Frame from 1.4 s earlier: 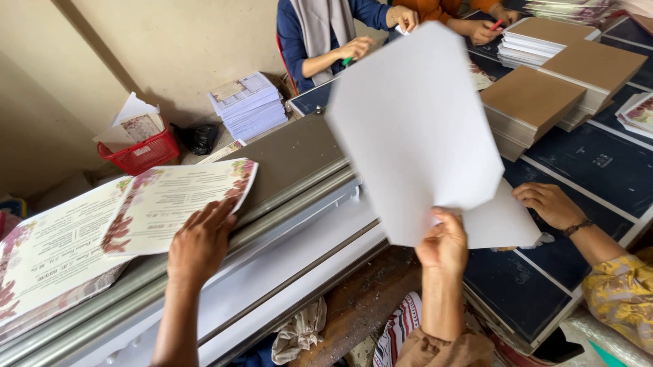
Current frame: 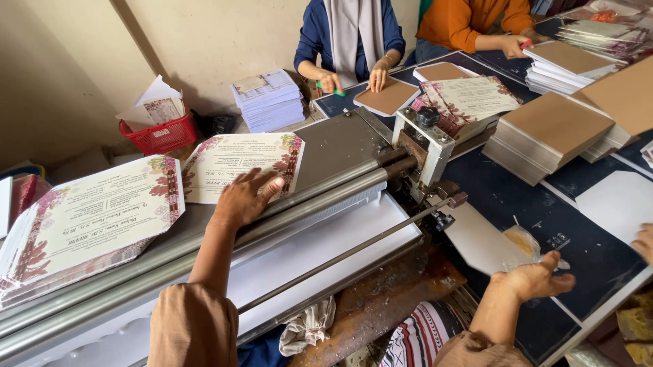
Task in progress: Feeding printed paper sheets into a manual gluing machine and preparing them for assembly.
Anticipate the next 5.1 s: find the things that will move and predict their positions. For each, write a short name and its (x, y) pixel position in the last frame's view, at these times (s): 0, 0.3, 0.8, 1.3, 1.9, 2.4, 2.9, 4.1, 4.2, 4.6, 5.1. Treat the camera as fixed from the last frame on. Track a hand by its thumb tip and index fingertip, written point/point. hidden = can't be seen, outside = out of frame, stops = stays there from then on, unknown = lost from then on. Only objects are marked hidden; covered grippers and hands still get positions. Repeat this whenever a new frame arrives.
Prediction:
floral printed paper sheet with cut corners: (243, 167) (244, 168) (243, 169) (245, 169) (244, 170) (245, 168) (247, 169) (403, 202) (441, 151) (365, 164) (355, 172)
left hand: (280, 181)/(276, 172) (263, 176)/(251, 170) (252, 177)/(237, 173) (250, 177)/(235, 177) (248, 185)/(234, 182) (249, 183)/(235, 180) (249, 183)/(235, 180) (200, 215)/(143, 187) (193, 219)/(143, 192) (155, 214)/(144, 225) (188, 206)/(167, 215)
right hand: (556, 255)/(564, 269) (547, 257)/(540, 264) (508, 232)/(518, 231) (444, 215)/(461, 210) (394, 222)/(414, 210) (341, 212)/(355, 194) (335, 219)/(353, 198) (454, 212)/(468, 209) (454, 213)/(471, 209) (407, 219)/(422, 214) (399, 223)/(414, 217)

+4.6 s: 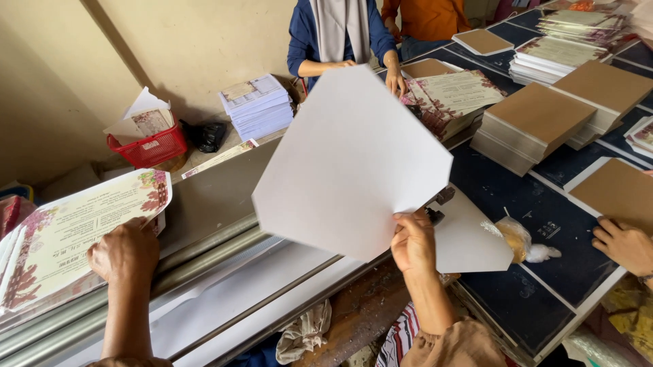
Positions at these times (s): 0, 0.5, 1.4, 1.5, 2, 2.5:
floral printed paper sheet with cut corners: (349, 165) (340, 173) (334, 171) (327, 175) (327, 172) (467, 128)
floral printed paper sheet with cut corners: (87, 229) (92, 233) (203, 201) (225, 196) (251, 184) (269, 185)
left hand: (144, 228)/(134, 240) (176, 218)/(156, 228) (245, 238)/(246, 205) (262, 251)/(264, 222) (292, 235)/(296, 214) (311, 230)/(319, 196)
right hand: (393, 217)/(407, 211) (387, 221)/(400, 214) (383, 221)/(395, 212) (381, 222)/(392, 213) (383, 223)/(391, 213) (454, 208)/(469, 204)

